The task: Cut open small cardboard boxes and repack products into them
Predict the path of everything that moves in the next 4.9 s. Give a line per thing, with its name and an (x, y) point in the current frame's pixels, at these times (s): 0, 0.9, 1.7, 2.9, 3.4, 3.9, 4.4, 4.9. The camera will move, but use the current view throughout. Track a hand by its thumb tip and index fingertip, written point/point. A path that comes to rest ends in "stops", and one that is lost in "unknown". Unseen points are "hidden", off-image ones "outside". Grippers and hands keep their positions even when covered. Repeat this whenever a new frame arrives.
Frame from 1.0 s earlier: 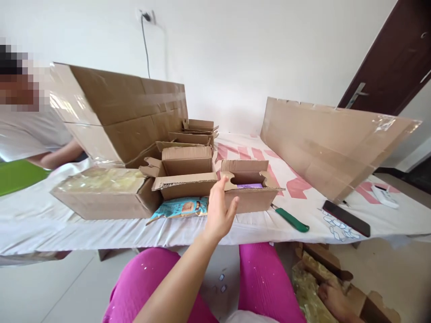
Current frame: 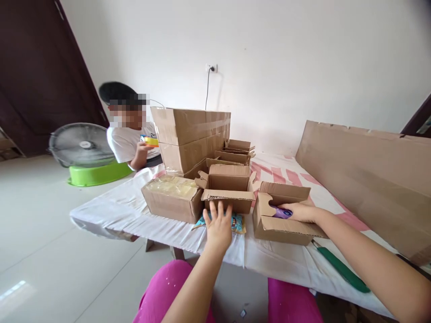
open small cardboard box with notched flaps: (283, 216) (289, 228) (288, 231) (261, 219) (246, 212) stops
purple tissue pack: (283, 213) (283, 220) (283, 220) (353, 207) (298, 250) (293, 247) (312, 207) (264, 239)
turquoise snack packet: (226, 223) (230, 192) (235, 181) (233, 185) hidden hidden hidden hidden
open empty cardboard box: (228, 188) (239, 170) (243, 165) stops
left hand: (227, 223)/(230, 206) (232, 189)/(235, 181) (241, 181)/(243, 174) (233, 204)/(242, 197) (233, 230)/(238, 211) (274, 268)/(272, 237) (302, 221)/(293, 198) (248, 244)/(242, 230)
right hand: (282, 220)/(275, 210) (290, 229)/(280, 215) (289, 230)/(280, 214) (369, 212)/(361, 200) (300, 253)/(305, 231) (306, 265)/(306, 245) (311, 215)/(311, 208) (271, 249)/(267, 225)

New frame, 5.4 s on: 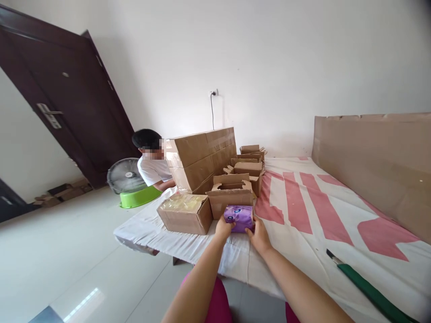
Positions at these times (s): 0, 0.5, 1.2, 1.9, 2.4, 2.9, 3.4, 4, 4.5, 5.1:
small taped cardboard box: (185, 214) (185, 214) (181, 211) (183, 247) (250, 257) (286, 263) (287, 267) (285, 265) (285, 258) (294, 258)
green utility knife: (369, 289) (369, 289) (369, 289) (369, 289) (369, 289) (356, 260) (265, 239) (304, 251) (356, 225) (403, 301)
right hand: (247, 228)/(250, 217) (247, 233)/(245, 218) (250, 232)/(246, 229) (249, 233)/(245, 233) (305, 253)/(301, 245) (361, 267)/(351, 250) (274, 238)/(261, 230) (307, 251)/(292, 248) (360, 229)/(343, 221) (353, 248)/(349, 243)

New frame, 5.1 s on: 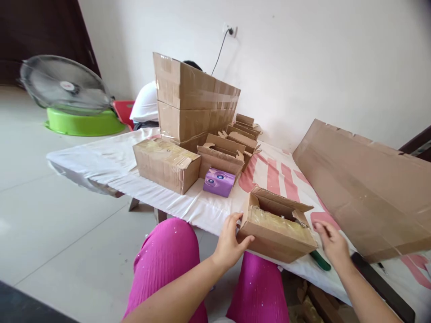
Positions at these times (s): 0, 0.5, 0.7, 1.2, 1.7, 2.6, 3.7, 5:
left hand: (250, 236)/(243, 215) (243, 227)/(243, 216) (244, 227)/(246, 212) (243, 222)/(245, 215) (238, 218)/(242, 219) (262, 274)/(270, 277) (247, 257)/(252, 230) (247, 247)/(260, 236)
right hand: (316, 228)/(312, 224) (286, 235)/(286, 215) (294, 242)/(296, 238) (284, 261)/(284, 259) (286, 266)/(284, 263) (375, 285)/(372, 302) (293, 251)/(287, 240) (323, 221)/(317, 216)

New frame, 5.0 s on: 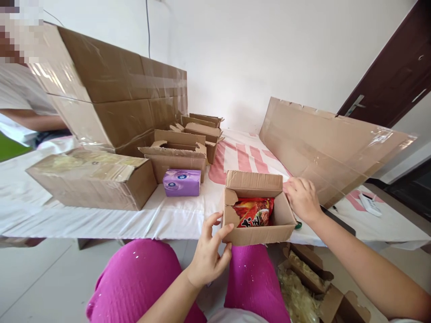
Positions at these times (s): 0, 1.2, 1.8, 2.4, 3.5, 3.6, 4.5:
small taped cardboard box: (257, 210) (260, 225) (263, 221) (258, 212) (252, 210) stops
red snack packet: (254, 212) (247, 197) (296, 182) (309, 221) stops
left hand: (223, 241)/(232, 226) (219, 235)/(217, 223) (224, 234)/(230, 221) (223, 203)/(220, 216) (223, 211)/(219, 221) (224, 211)/(220, 222) (219, 210)/(216, 220)
right hand: (287, 190)/(283, 187) (262, 209)/(259, 200) (302, 191)/(303, 190) (306, 196)/(303, 190) (258, 201)/(254, 204) (258, 200)/(256, 204) (284, 177)/(285, 174)

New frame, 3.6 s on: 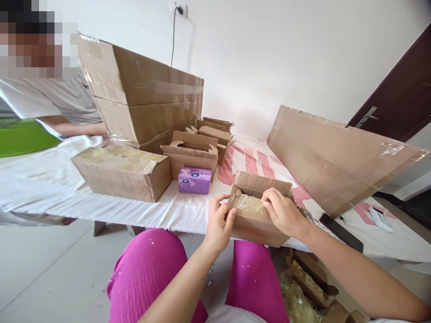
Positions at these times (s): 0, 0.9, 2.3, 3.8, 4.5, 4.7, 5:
small taped cardboard box: (260, 210) (257, 208) (254, 206) (265, 213) (270, 240) (270, 241) (269, 237)
left hand: (233, 208)/(229, 218) (229, 207)/(226, 216) (225, 204)/(220, 216) (235, 212)/(233, 220) (239, 228)/(242, 204) (239, 231)/(249, 219) (238, 229)/(246, 218)
right hand: (266, 201)/(264, 204) (292, 181)/(293, 178) (263, 192)/(262, 197) (309, 188)/(312, 189) (300, 238)/(305, 240) (301, 249)/(313, 247) (319, 209)/(329, 219)

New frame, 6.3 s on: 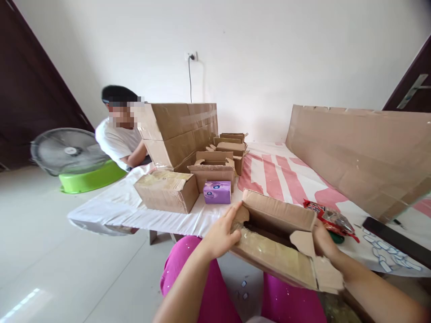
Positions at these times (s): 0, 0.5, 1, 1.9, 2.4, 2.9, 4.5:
small taped cardboard box: (276, 242) (221, 217) (213, 201) stops
red snack packet: (330, 220) (330, 220) (330, 220) (330, 220) (330, 220) (330, 220) (284, 204)
left hand: (232, 233)/(242, 203) (189, 213)/(195, 206) (188, 196)/(189, 192) (258, 256)/(265, 258) (255, 256)/(261, 259) (254, 255)/(260, 259) (282, 203)/(273, 199)
right hand: (299, 215)/(291, 216) (259, 215)/(257, 217) (260, 218)/(253, 215) outside outside unknown

